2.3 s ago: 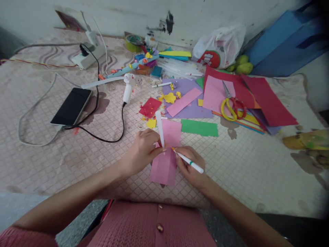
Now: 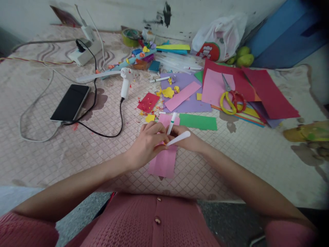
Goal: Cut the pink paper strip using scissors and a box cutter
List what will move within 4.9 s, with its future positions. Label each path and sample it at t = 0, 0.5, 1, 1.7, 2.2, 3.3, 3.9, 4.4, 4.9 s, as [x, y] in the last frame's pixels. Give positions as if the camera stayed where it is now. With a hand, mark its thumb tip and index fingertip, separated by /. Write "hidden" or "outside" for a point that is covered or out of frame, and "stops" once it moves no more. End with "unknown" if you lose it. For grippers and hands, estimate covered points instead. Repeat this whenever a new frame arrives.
translucent hot glue stick: [179, 139] [177, 137] [178, 139] [176, 135] [177, 134] [179, 129] stops
white pen with green band: [171, 124] [168, 123] [164, 120] [173, 126] [180, 129] [177, 165] [175, 168] [180, 162] [186, 149]
right hand: [165, 138]/[164, 139] [162, 138]/[161, 139] [160, 140]/[161, 140] [166, 141]/[165, 141] [171, 142]/[169, 143] [169, 160]/[163, 156] [168, 162]/[162, 157] [171, 158]/[166, 156] [174, 151]/[171, 149]

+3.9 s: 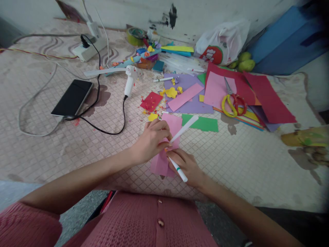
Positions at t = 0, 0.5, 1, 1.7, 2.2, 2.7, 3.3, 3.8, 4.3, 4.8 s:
translucent hot glue stick: [184, 128] [183, 129] [182, 128] [181, 127] [158, 114] [155, 130] [162, 135] [171, 142] [182, 151] [176, 155]
white pen with green band: [177, 167] [182, 162] [189, 149] [193, 146] [193, 145] [198, 157] [192, 157] [192, 157] [198, 153] [182, 149]
left hand: [171, 142]/[169, 143] [171, 143]/[169, 143] [171, 143]/[169, 143] [171, 143]/[170, 143] [169, 140]/[168, 139] [165, 150]/[163, 150] [168, 155]/[166, 155] [168, 156]/[167, 156] [172, 159]/[168, 159] [171, 160]/[168, 161]
right hand: [170, 161]/[164, 156] [173, 158]/[168, 155] [176, 150]/[173, 148] [179, 147]/[177, 147] [180, 145]/[178, 144] [182, 152]/[180, 148] [178, 153]/[175, 150] [178, 152]/[175, 150] [181, 149]/[179, 146] [180, 146]/[172, 136]

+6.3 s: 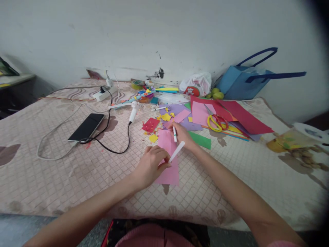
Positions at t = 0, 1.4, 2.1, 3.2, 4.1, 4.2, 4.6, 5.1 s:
translucent hot glue stick: [177, 151] [169, 145] [178, 148] [181, 147] [179, 146] [179, 146] [178, 145] [177, 144]
white pen with green band: [175, 134] [194, 158] [183, 144] [171, 144] [174, 145] [176, 143] [181, 150] [184, 160]
right hand: [170, 133]/[169, 130] [179, 164]/[179, 164] [173, 155]/[173, 155] [168, 156]/[167, 157] [169, 158]/[168, 159] [170, 157]/[169, 159] [173, 159]/[172, 161] [176, 166]/[173, 166]

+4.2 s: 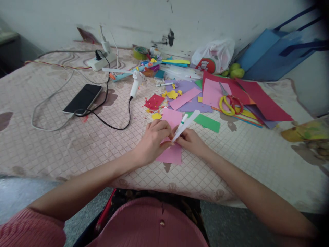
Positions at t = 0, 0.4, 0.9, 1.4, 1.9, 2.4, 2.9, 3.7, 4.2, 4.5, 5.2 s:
translucent hot glue stick: [186, 126] [185, 125] [183, 123] [186, 126] [189, 122] [195, 121] [197, 121] [196, 120] [196, 119] [194, 120] [195, 127]
white pen with green band: [181, 123] [187, 131] [189, 141] [197, 166] [189, 168] [181, 169] [177, 170] [182, 168] [191, 150] [195, 145] [182, 120]
right hand: [173, 137]/[172, 139] [177, 140]/[175, 141] [179, 146]/[176, 147] [181, 160]/[176, 158] [178, 161]/[172, 158] [174, 161]/[166, 156] [172, 161]/[167, 155] [174, 159]/[169, 157] [178, 151]/[175, 150] [182, 147]/[180, 147] [173, 131]/[175, 133]

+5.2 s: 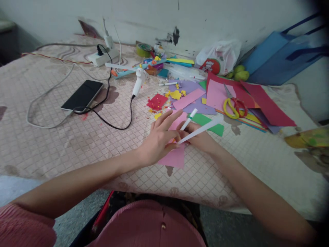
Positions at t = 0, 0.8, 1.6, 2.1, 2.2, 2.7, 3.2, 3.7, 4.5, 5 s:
translucent hot glue stick: [201, 130] [199, 136] [198, 138] [193, 134] [192, 134] [166, 114] [166, 125] [174, 130] [182, 139] [193, 141]
white pen with green band: [187, 122] [172, 126] [171, 127] [186, 114] [195, 115] [198, 127] [202, 171] [198, 179] [197, 178] [213, 160]
left hand: [180, 145]/[177, 144] [178, 144]/[179, 144] [177, 144]/[178, 145] [178, 145]/[175, 145] [178, 145]/[175, 145] [177, 144]/[175, 140] [174, 153]/[172, 151] [176, 154]/[175, 153] [177, 156]/[175, 156] [179, 157]/[176, 158]
right hand: [177, 133]/[179, 135] [171, 138]/[176, 141] [172, 140]/[175, 142] [176, 127]/[177, 128] [182, 122]/[182, 124] [186, 129]/[185, 130] [190, 161]/[184, 158] [188, 168]/[181, 164] [187, 168]/[180, 165] [197, 158]/[190, 151]

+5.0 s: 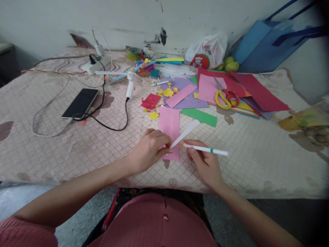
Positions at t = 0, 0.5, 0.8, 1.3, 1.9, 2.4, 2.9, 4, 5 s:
translucent hot glue stick: [185, 134] [179, 132] [182, 133] [184, 135] [185, 133] [185, 132] [182, 129] [186, 126] [187, 125]
white pen with green band: [205, 149] [190, 135] [185, 133] [176, 130] [174, 129] [180, 131] [187, 144] [179, 178] [179, 179]
right hand: [190, 149]/[183, 143] [179, 142]/[178, 143] [173, 141]/[172, 144] [168, 143]/[169, 145] [167, 146]/[168, 145] [171, 145]/[170, 148] [176, 151]/[173, 153] [172, 168]/[165, 165] [172, 168]/[165, 165]

